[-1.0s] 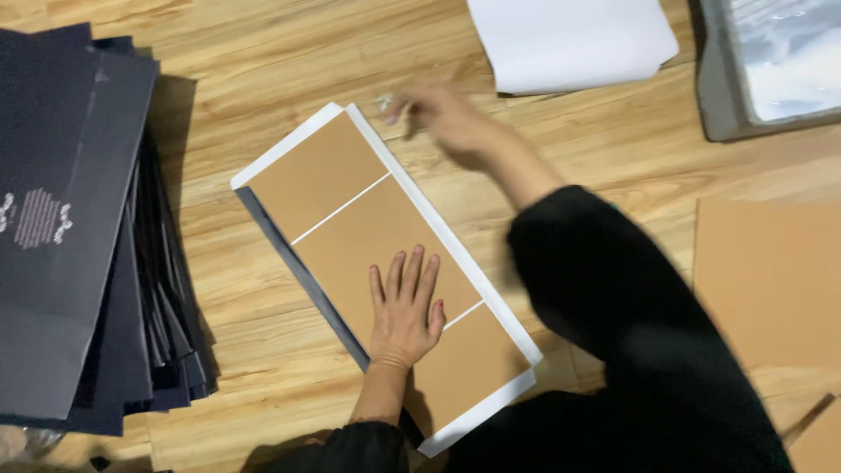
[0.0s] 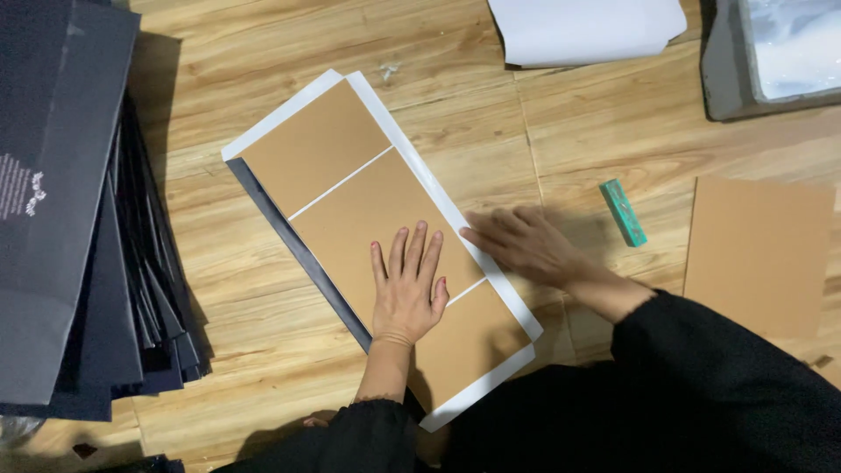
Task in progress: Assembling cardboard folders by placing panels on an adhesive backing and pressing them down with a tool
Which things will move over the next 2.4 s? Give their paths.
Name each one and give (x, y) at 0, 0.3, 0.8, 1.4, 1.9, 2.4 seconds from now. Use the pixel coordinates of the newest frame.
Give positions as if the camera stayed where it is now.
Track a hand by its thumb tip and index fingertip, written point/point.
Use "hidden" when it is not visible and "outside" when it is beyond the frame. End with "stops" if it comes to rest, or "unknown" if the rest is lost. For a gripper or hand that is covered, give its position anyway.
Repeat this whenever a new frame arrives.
right hand: (486, 245)/(466, 234) (606, 99)/(579, 100) (801, 31)/outside (420, 81)/(379, 83) (456, 179)/(425, 174) (413, 140)/(386, 132)

